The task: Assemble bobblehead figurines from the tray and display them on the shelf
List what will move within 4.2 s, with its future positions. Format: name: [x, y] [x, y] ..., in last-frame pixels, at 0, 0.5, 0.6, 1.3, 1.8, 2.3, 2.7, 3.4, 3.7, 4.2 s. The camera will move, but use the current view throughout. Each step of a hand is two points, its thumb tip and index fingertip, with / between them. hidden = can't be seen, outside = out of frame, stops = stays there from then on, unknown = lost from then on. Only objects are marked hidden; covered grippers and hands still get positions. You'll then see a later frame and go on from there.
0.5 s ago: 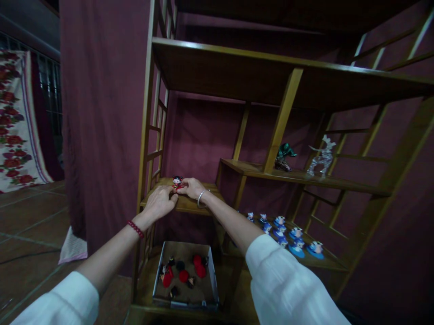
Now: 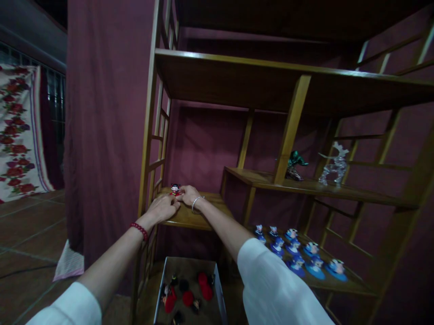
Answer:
left hand: [179, 203]/[177, 206] [180, 203]/[177, 201] [180, 203]/[177, 200] [179, 204]/[176, 200] [179, 203]/[175, 198] [179, 203]/[176, 199] [173, 200]/[173, 199] [175, 221]/[177, 218] [177, 231]/[181, 222] [180, 246]/[184, 233]
right hand: [177, 200]/[176, 195] [175, 200]/[173, 194] [175, 199]/[173, 194] [174, 200]/[173, 194] [173, 200]/[173, 195] [174, 199]/[176, 194] [177, 198]/[178, 193] [178, 222]/[174, 219] [182, 229]/[176, 230] [182, 245]/[176, 247]

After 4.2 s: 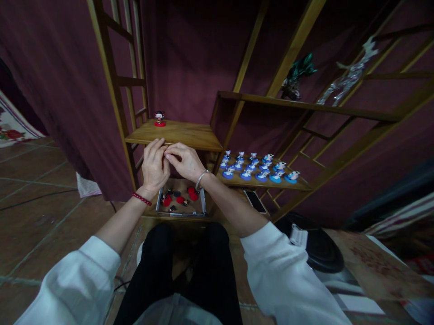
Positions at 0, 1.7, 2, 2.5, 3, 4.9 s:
left hand: [166, 157]/[169, 148] [170, 208]/[171, 200] [169, 205]/[169, 196] unknown
right hand: [168, 156]/[162, 157] [185, 204]/[182, 200] [185, 204]/[182, 200] [186, 206]/[184, 201] stops

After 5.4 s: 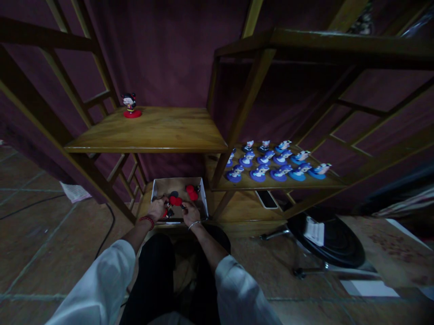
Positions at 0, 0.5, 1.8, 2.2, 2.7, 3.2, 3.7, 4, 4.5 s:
left hand: [166, 205]/[168, 202] [178, 211]/[179, 205] [172, 219]/[179, 211] [174, 218]/[180, 214] [176, 217]/[180, 211] [175, 214]/[178, 209] [174, 216]/[178, 212] [171, 217]/[174, 211] [166, 217]/[169, 214]

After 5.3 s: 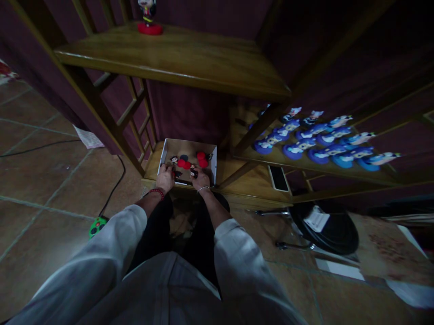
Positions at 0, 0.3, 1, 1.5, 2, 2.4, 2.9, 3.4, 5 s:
figurine body with red base: [170, 172] [172, 173] [177, 173] [182, 173] [184, 175] [187, 177] [187, 176] [187, 176] [187, 173]
left hand: [172, 174]/[174, 167] [172, 174]/[174, 171] [178, 175]/[179, 173] [180, 176]/[180, 168] [184, 177]/[186, 171] [188, 181]/[188, 177] [187, 176]/[184, 178] [184, 172]/[184, 174] [185, 170]/[186, 168]

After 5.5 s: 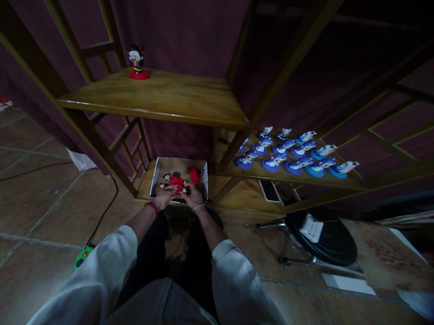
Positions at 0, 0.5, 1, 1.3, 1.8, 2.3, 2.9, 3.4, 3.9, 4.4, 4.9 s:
figurine body with red base: [179, 189] [180, 188] [180, 187] [180, 186] [177, 185] [174, 185] stops
left hand: [179, 188]/[179, 187] [178, 189]/[179, 186] [179, 189]/[179, 186] [178, 188]/[177, 185] [175, 188]/[173, 186] [172, 187]/[173, 181] [170, 186]/[172, 181] [169, 186]/[170, 181] [170, 187]/[171, 182] [171, 188]/[172, 181] [171, 189]/[173, 179]

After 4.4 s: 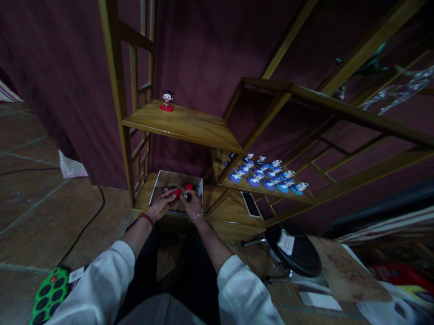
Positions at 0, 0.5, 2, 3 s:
left hand: [176, 196]/[177, 190] [176, 197]/[178, 188] [178, 199]/[178, 196] [179, 204]/[181, 200]

